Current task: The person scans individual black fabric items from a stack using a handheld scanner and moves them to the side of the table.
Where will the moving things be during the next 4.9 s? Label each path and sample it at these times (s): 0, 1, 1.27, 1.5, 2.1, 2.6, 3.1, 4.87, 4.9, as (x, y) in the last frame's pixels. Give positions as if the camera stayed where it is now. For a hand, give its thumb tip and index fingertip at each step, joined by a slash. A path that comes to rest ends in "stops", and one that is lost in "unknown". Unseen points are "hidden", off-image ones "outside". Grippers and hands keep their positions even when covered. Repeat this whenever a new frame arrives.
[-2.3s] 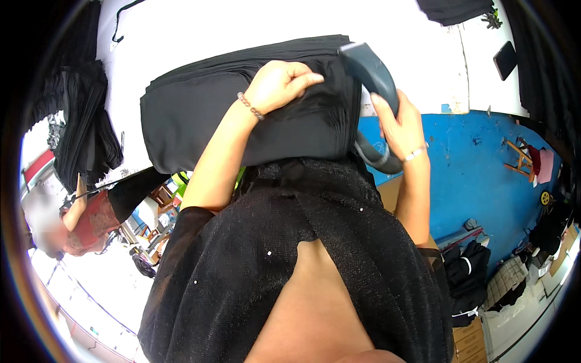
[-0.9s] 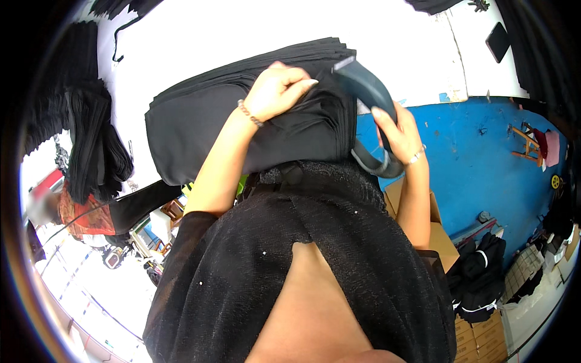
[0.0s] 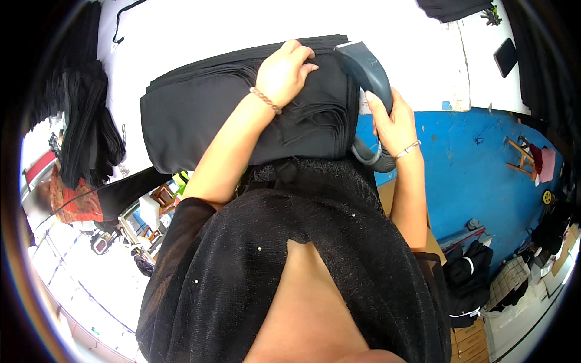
dark blue handheld tool with hose: (372, 77) (368, 76) (371, 86) (374, 92) (371, 75) (370, 82) (371, 74) (377, 94) (376, 92)
left hand: (315, 65)/(309, 56) (317, 89)/(307, 68) (314, 64)/(310, 64) (317, 61)/(314, 49) (315, 55)/(310, 52) (303, 65)/(296, 66) (309, 66)/(301, 66) (312, 73)/(311, 60) (317, 68)/(314, 48)
right hand: (366, 100)/(377, 103) (358, 96)/(374, 104) (366, 104)/(380, 107) (369, 112)/(377, 114) (368, 90)/(372, 96) (369, 101)/(379, 101) (368, 92)/(374, 94) (376, 103)/(378, 111) (375, 106)/(378, 113)

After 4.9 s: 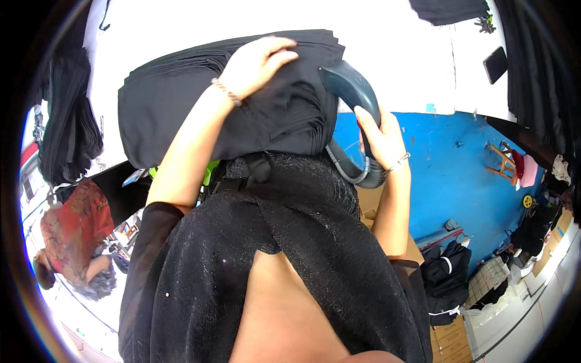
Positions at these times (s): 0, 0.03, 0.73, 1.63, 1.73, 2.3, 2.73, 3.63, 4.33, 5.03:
dark blue handheld tool with hose: (358, 93) (357, 91) (356, 88) (353, 71) (357, 91) (347, 66) (353, 81) (355, 60) (353, 63) (365, 66)
stack of black fabric items: (227, 100) (228, 100) (237, 94) (236, 93) (234, 94) (234, 91) (231, 93) (224, 98) stops
left hand: (291, 68)/(291, 55) (297, 63)/(296, 43) (284, 69)/(288, 57) (298, 70)/(289, 52) (296, 73)/(281, 61) (294, 70)/(295, 49) (293, 67)/(293, 49) (300, 50)/(292, 38) (284, 73)/(279, 82) (295, 51)/(291, 46)
right hand: (356, 102)/(357, 110) (355, 105)/(357, 113) (356, 105)/(360, 110) (351, 86)/(358, 96) (359, 103)/(363, 111) (344, 84)/(358, 93) (353, 98)/(362, 107) (348, 68)/(357, 87) (344, 68)/(354, 89) (366, 77)/(364, 102)

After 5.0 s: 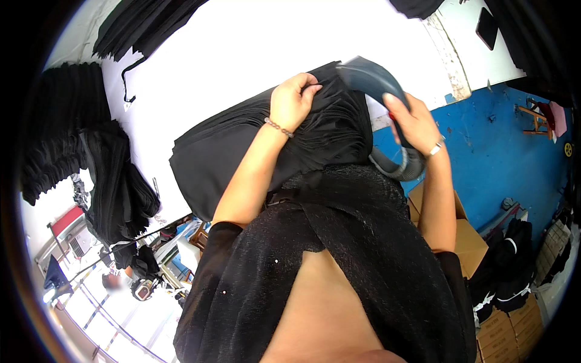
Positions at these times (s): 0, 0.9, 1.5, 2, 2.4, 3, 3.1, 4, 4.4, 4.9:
dark blue handheld tool with hose: (379, 84) (379, 65) (373, 83) (372, 88) (377, 95) (377, 87) (360, 80) (366, 89) (372, 98) (356, 75)
left hand: (317, 87)/(313, 84) (333, 78)/(335, 71) (325, 78)/(327, 73) (326, 88)/(316, 80) (312, 98)/(302, 102) (325, 89)/(318, 74) (323, 86)/(316, 80) (322, 82)/(316, 79) (314, 83)/(309, 80) (308, 82)/(306, 98)
right hand: (383, 94)/(389, 115) (390, 72)/(389, 94) (378, 92)/(384, 108) (375, 98)/(385, 112) (378, 99)/(387, 116) (379, 95)/(387, 109) (360, 92)/(375, 105) (366, 101)/(384, 114) (372, 108)/(386, 121) (357, 91)/(374, 105)

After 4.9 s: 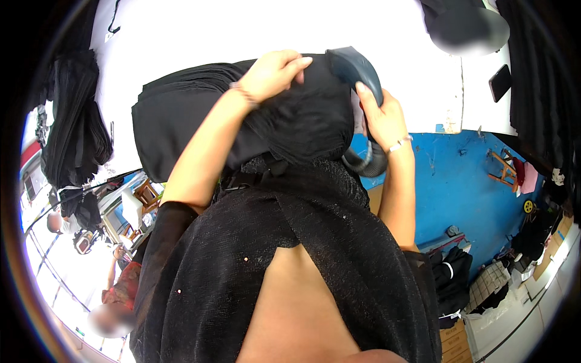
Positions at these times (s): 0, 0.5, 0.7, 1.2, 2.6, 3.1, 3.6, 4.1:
dark blue handheld tool with hose: (361, 74) (391, 85) (372, 74) (401, 79) (406, 101) (376, 73) (403, 100) (383, 77)
left hand: (309, 63)/(299, 78) (338, 66)/(339, 55) (336, 62)/(338, 56) (336, 60)/(341, 58) (341, 58)/(339, 52) (335, 59)/(337, 56) (333, 60)/(342, 59) (329, 59)/(335, 57)
right hand: (357, 90)/(366, 108) (395, 96)/(384, 113) (379, 84)/(370, 105) (409, 88)/(393, 107) (408, 120)/(403, 129) (377, 83)/(376, 100) (406, 110)/(405, 127) (386, 87)/(387, 108)

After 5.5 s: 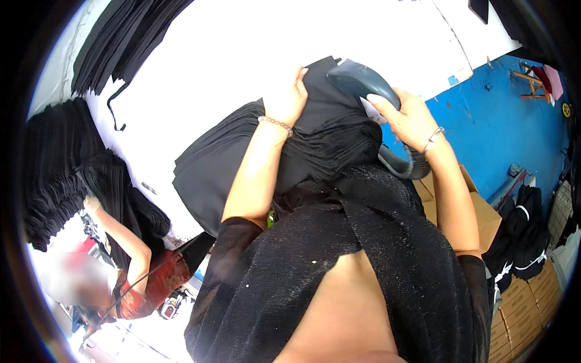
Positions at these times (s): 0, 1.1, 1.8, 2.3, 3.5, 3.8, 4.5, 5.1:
dark blue handheld tool with hose: (370, 84) (396, 38) (374, 32) (362, 120) (370, 54) (365, 47) (366, 45) (371, 58)
stack of black fabric items: (277, 148) (280, 138) (275, 139) (267, 144) (273, 137) stops
left hand: (304, 69)/(301, 70) (303, 44)/(305, 40) (321, 102)/(322, 100) (293, 96)/(291, 95) (316, 60)/(318, 53) (315, 60)/(317, 56) (326, 45)/(316, 41) (329, 51)/(328, 50)
right hand: (369, 98)/(384, 109) (403, 50)/(405, 68) (385, 45)/(390, 63) (370, 139)/(386, 118) (373, 61)/(383, 81) (370, 54)/(377, 74) (370, 47)/(377, 73) (382, 65)/(388, 86)

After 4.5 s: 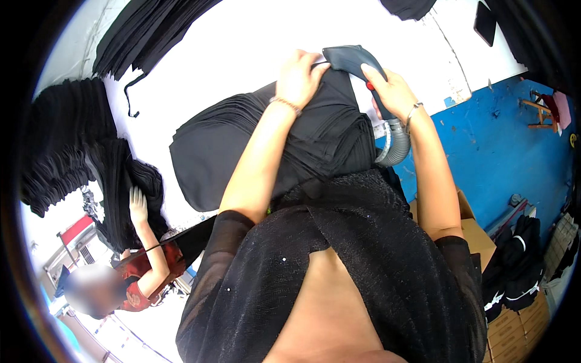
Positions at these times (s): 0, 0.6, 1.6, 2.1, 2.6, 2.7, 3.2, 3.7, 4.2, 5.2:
dark blue handheld tool with hose: (360, 64) (364, 76) (348, 110) (308, 141) (378, 85) (378, 80) (361, 57) (370, 54) (357, 72) (352, 53)
left hand: (325, 62)/(317, 57) (328, 67)/(327, 66) (295, 95)/(300, 98) (285, 84)/(284, 81) (317, 69)/(312, 63) (322, 67)/(319, 61) (329, 64)/(335, 56) (328, 65)/(328, 62) (311, 70)/(308, 66) (324, 64)/(326, 58)
right hand: (363, 66)/(370, 91) (371, 83)/(380, 103) (356, 127)/(371, 113) (313, 156)/(334, 137) (378, 104)/(392, 109) (382, 95)/(391, 109) (369, 60)/(373, 84) (378, 62)/(382, 84) (360, 85)/(377, 97) (358, 57)/(365, 82)

